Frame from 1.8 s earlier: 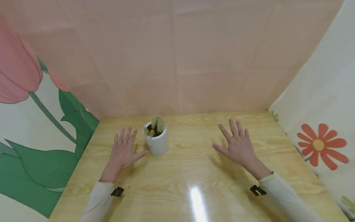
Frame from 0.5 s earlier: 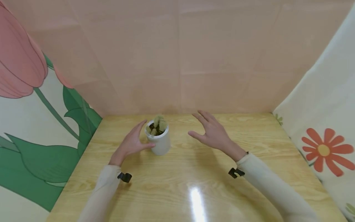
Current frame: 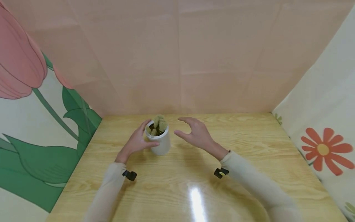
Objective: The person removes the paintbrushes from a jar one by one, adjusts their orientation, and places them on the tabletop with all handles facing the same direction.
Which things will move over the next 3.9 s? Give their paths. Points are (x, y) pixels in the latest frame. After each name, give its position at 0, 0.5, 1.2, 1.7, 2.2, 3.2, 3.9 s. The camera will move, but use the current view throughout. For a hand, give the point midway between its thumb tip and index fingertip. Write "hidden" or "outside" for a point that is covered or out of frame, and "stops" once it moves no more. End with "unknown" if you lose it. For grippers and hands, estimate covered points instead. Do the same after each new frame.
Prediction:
yellow-handled paintbrush: hidden hidden hidden (161, 127) (158, 128) (159, 125) (158, 120)
right hand: (183, 125) (174, 127) (171, 127) (169, 128) (167, 128) (166, 117) (165, 106)

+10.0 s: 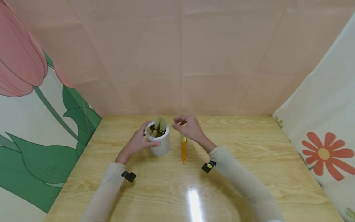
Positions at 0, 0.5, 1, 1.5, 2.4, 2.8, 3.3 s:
right hand: (179, 123) (172, 127) (171, 126) (170, 127) (171, 119) (170, 113) (169, 107)

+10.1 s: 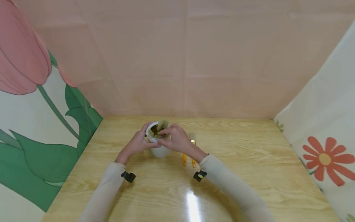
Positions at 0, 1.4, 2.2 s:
yellow-handled paintbrush: (158, 136) (160, 130) (161, 126)
right hand: (164, 138) (168, 126) (168, 116)

